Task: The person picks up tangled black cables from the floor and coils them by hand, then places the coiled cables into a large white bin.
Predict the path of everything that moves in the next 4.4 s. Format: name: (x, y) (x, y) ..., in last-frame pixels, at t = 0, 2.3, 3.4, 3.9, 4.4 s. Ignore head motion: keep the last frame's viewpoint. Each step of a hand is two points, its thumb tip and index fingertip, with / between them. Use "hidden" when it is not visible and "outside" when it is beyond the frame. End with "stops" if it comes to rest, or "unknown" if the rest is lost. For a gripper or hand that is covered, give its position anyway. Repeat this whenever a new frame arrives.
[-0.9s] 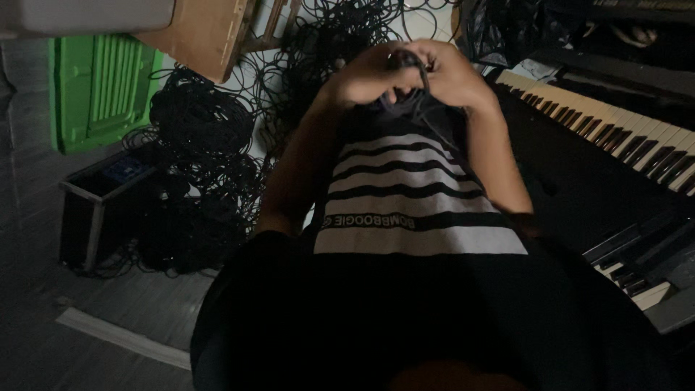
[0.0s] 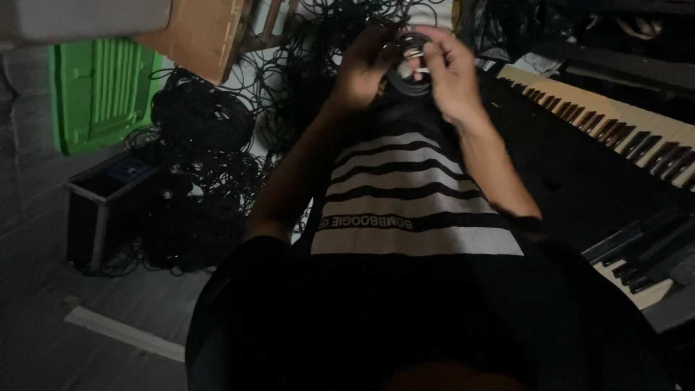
coiled black cable: (410, 63) (398, 60) (427, 49) (419, 63) (413, 56)
left hand: (390, 49)/(397, 36) (402, 55)/(404, 61) (427, 70)/(433, 36) (405, 38)/(408, 30) (408, 53)/(404, 57)

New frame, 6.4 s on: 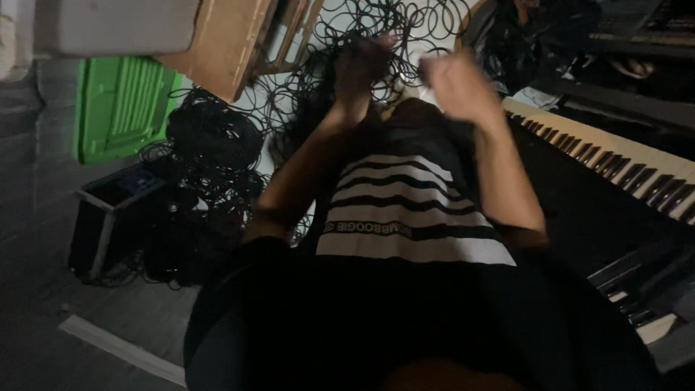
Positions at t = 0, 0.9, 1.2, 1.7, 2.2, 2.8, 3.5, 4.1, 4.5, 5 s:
coiled black cable: (369, 60) (375, 60) (347, 44) (385, 90) (396, 103) (364, 30) (337, 19) (287, 5) (368, 98) (353, 67)
left hand: (389, 54)/(394, 58) (395, 67)/(397, 74) (380, 33)/(391, 50) (399, 86)/(395, 104) (409, 115)/(404, 97) (335, 17)/(365, 12) outside/(361, 25) outside/(298, 26) (350, 108)/(356, 91) (340, 85)/(354, 95)
right hand: (427, 74)/(435, 93) (439, 49)/(446, 76) (413, 76)/(419, 101) (418, 67)/(421, 93) (423, 69)/(423, 85) (397, 67)/(405, 86) (383, 51)/(395, 74) (458, 41)/(445, 65) (446, 17)/(438, 42) (406, 38)/(404, 67)

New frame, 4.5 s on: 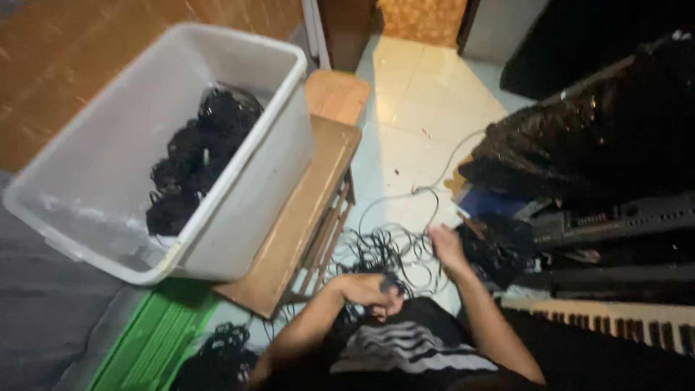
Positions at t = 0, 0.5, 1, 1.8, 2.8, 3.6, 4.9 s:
coiled black cable: (389, 287) (375, 262) (398, 285) (368, 247) (396, 274) (351, 232) (356, 224)
left hand: (379, 287)/(381, 277) (371, 267)/(381, 277) (386, 266)/(400, 284) (378, 242)/(392, 259) (398, 263)/(405, 269) (380, 224)/(370, 210) (350, 216)/(366, 208)
right hand: (428, 230)/(428, 246) (406, 243)/(410, 263) (401, 244)/(410, 259) (406, 259)/(406, 277) (413, 245)/(418, 255) (405, 261)/(418, 280) (425, 242)/(435, 255)

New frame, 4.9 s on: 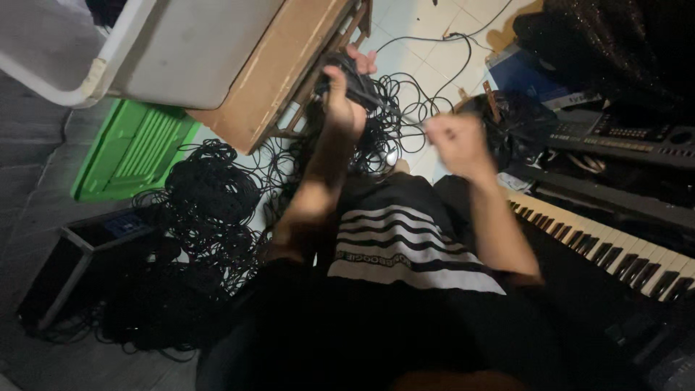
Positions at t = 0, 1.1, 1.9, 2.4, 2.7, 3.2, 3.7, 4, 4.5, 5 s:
coiled black cable: (350, 83) (359, 150) (370, 134) (365, 120) (360, 122) (343, 114) (355, 93) (383, 142) (390, 137) (395, 114)
left hand: (340, 75)/(367, 65) (383, 145)/(383, 161) (351, 121)/(393, 133) (376, 120)/(380, 84) (336, 98)/(393, 96) (346, 96)/(366, 92) (369, 92)/(383, 90) (405, 175)/(410, 170) (415, 168)/(429, 152) (410, 112)/(433, 91)
right hand: (428, 126)/(433, 142) (406, 135)/(412, 143) (395, 146)/(393, 166) (405, 148)/(383, 137) (388, 140)/(382, 143) (379, 168)/(373, 157) (392, 150)/(384, 146) (401, 117)/(411, 135) (418, 94)/(421, 112) (406, 141)/(399, 153)

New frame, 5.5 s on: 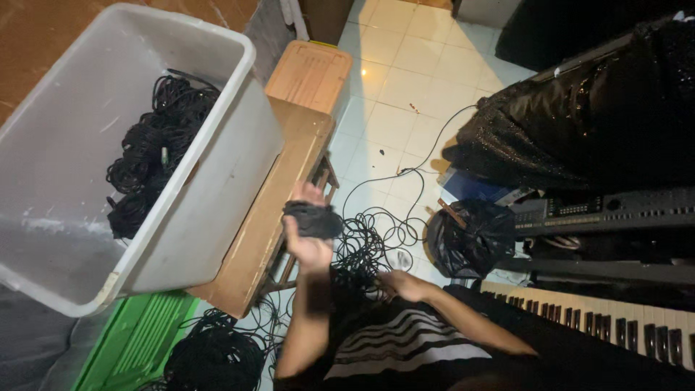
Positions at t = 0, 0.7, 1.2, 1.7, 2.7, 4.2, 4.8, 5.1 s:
coiled black cable: (313, 220) (344, 246) (378, 290) (356, 251) (392, 257) (177, 161) (94, 200) (98, 205)
left hand: (296, 217)/(309, 192) (335, 246)/(344, 212) (384, 301)/(395, 286) (355, 229)/(372, 232) (399, 250)/(372, 229) (170, 175)/(144, 167) (98, 206)/(82, 223) (84, 201)/(61, 214)
right hand: (384, 272)/(381, 284) (383, 264)/(391, 281) (385, 237)/(390, 250) (361, 259)/(362, 233) (390, 247)/(397, 231) (197, 152)/(186, 145) (92, 185)/(62, 189) (101, 201)/(80, 195)

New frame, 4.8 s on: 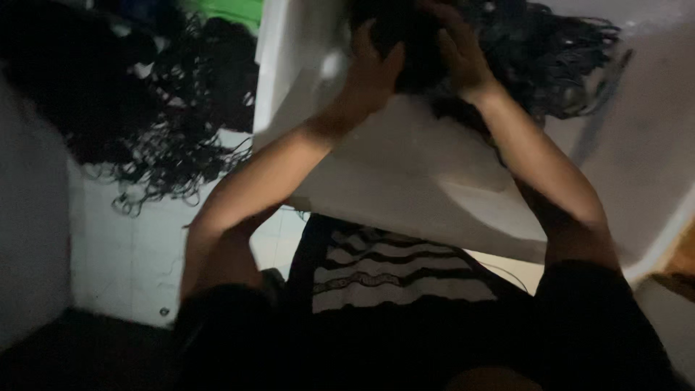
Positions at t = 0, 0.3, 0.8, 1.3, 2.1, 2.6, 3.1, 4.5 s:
coiled black cable: (410, 46) (402, 19) (401, 17) (403, 18) hidden hidden hidden hidden
long loose black cable: (409, 305) (409, 305) (409, 305) (409, 305) (409, 305) (409, 305) (409, 305) (455, 257)
left hand: (402, 48)/(375, 15) (407, 3)/outside outside (422, 4)/outside (421, 310)/(435, 277) (381, 329)/(383, 319) (360, 350)/(366, 339) (449, 260)/(451, 254)
right hand: (432, 50)/(424, 10) (409, 14)/outside outside outside (429, 279)/(432, 276) (381, 333)/(385, 328) (359, 340)/(360, 332) (449, 246)/(446, 252)

